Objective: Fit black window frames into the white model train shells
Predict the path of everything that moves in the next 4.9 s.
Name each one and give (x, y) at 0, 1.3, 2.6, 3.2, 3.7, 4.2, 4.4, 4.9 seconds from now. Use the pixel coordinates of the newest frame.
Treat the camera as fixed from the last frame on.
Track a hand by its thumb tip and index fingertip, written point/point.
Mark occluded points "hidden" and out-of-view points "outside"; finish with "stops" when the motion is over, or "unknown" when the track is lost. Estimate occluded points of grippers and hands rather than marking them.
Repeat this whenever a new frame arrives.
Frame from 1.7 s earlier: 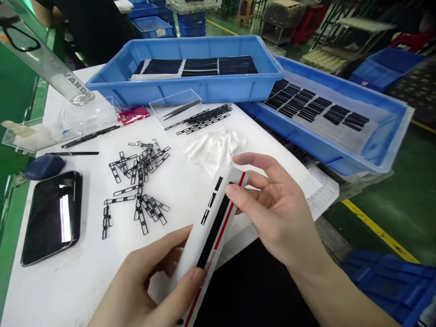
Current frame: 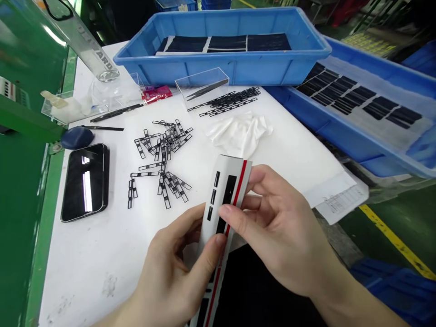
white model train shell with red stripe: (214, 250) (214, 242) (218, 229) (233, 224) (229, 261) (239, 275) (238, 273) (244, 275)
long black window strip: (221, 229) (220, 214) (232, 202) (247, 200) (227, 239) (223, 256) (221, 252) (228, 252)
left hand: (227, 232)/(228, 205) (233, 246)/(227, 192) (221, 241)/(220, 192) (221, 243)/(218, 197) (217, 233)/(208, 195) (206, 230)/(214, 206) (210, 232)/(217, 208) (224, 238)/(226, 204)
right hand: (220, 202)/(226, 191) (210, 222)/(211, 198) (231, 195)/(233, 185) (263, 174)/(260, 159) (228, 214)/(225, 194) (232, 243)/(224, 264) (230, 243)/(229, 272) (235, 241)/(225, 242)

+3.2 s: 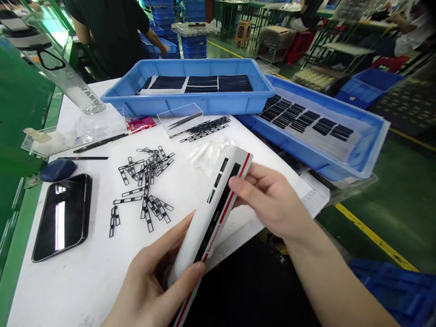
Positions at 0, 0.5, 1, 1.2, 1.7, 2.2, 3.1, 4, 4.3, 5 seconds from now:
white model train shell with red stripe: (206, 238) (200, 270) (211, 283) (211, 282) (215, 282) (205, 279) (214, 282) (208, 276) (204, 280) (201, 258)
long black window strip: (217, 215) (199, 252) (197, 269) (197, 266) (202, 264) (191, 256) (194, 255) (192, 240) (187, 239) (181, 273)
left hand: (200, 259)/(197, 216) (193, 248)/(186, 215) (185, 247)/(191, 225) (188, 249)/(195, 226) (201, 253)/(203, 222) (194, 248)/(196, 223) (201, 252)/(204, 221) (199, 252)/(202, 222) (196, 253)/(191, 218) (112, 251)/(132, 213)
right hand: (223, 194)/(221, 182) (194, 228)/(193, 213) (203, 255)/(196, 274) (203, 255)/(202, 282) (205, 252)/(197, 254) (204, 272)/(207, 297) (210, 274)/(208, 299) (207, 267)/(199, 245) (202, 269)/(197, 241) (237, 283)/(234, 301)

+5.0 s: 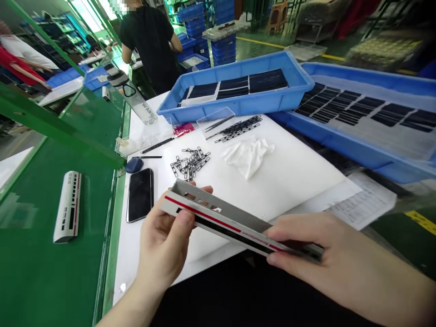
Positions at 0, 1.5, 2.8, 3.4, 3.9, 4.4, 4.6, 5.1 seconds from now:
white model train shell with red stripe: (238, 225) (233, 198) (237, 190) (233, 194) (228, 207) (237, 199) (238, 199) (242, 197)
short black window frame: hidden hidden (208, 157) (219, 213) (223, 215) (226, 214) stops
left hand: (188, 207)/(194, 189) (208, 233)/(214, 208) (215, 238)/(219, 200) (219, 236)/(220, 199) (221, 216)/(222, 206) (226, 213)/(224, 206) (227, 214)/(223, 206) (224, 220)/(223, 205)
right hand: (267, 253)/(264, 264) (243, 175)/(236, 175) (217, 155)/(212, 160) (222, 208)/(227, 208) unknown

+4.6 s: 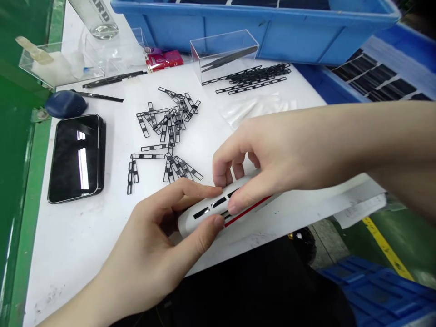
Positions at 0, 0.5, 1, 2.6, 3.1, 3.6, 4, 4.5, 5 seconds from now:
white model train shell with red stripe: (251, 189) (257, 185) (266, 185) hidden hidden hidden (269, 179) (253, 195) (248, 184)
short black window frame: (229, 214) (229, 213) (228, 216) hidden hidden hidden (215, 207) (210, 214) hidden
short black window strip: hidden hidden hidden hidden hidden (323, 204) (257, 201) (227, 195) (194, 215)
left hand: (231, 214)/(223, 197) (222, 219)/(224, 196) (224, 218)/(225, 197) unknown

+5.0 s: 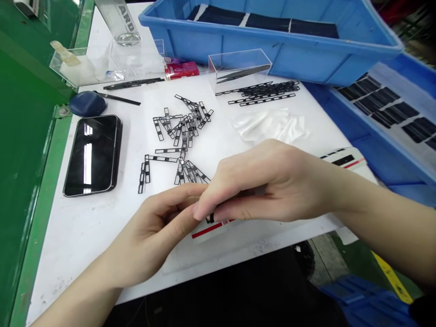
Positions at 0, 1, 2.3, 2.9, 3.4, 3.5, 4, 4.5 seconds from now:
white model train shell with red stripe: (262, 193) (276, 187) (317, 147) (292, 147) (263, 146) (263, 144) (258, 147) (266, 135)
short black window strip: (211, 218) (231, 208) (225, 213) (227, 205) (225, 196) (225, 196) (220, 196) (218, 195)
left hand: (208, 204)/(227, 183) (219, 214)/(226, 191) (212, 229)/(208, 186) (216, 227)/(215, 182) (215, 229)/(210, 177) (216, 228)/(211, 177) (214, 223)/(213, 178) (207, 209)/(210, 178)
right hand: (217, 212)/(197, 225) (255, 193)/(258, 188) (219, 224)/(230, 196) (213, 214)/(233, 167) (206, 213)/(224, 149) (205, 212)/(223, 151) (212, 198)/(223, 168) (210, 198)/(220, 167)

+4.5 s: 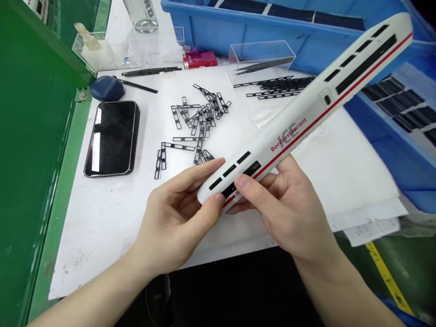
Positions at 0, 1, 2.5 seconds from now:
white model train shell with red stripe: (300, 120) (283, 106) (286, 118)
right hand: (234, 182)/(244, 154) (221, 191)/(237, 151) (241, 161)/(242, 155)

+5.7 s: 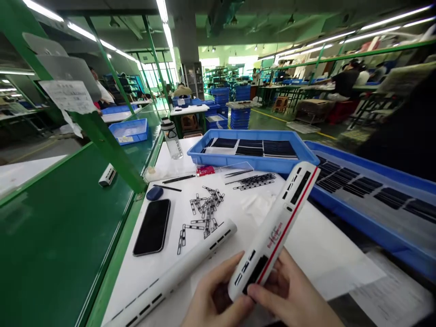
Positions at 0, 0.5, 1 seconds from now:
left hand: (253, 301)/(249, 254) (253, 287)/(251, 249) (253, 281)/(253, 249)
right hand: (246, 281)/(250, 248) (254, 254)/(255, 248) (254, 255)/(257, 250)

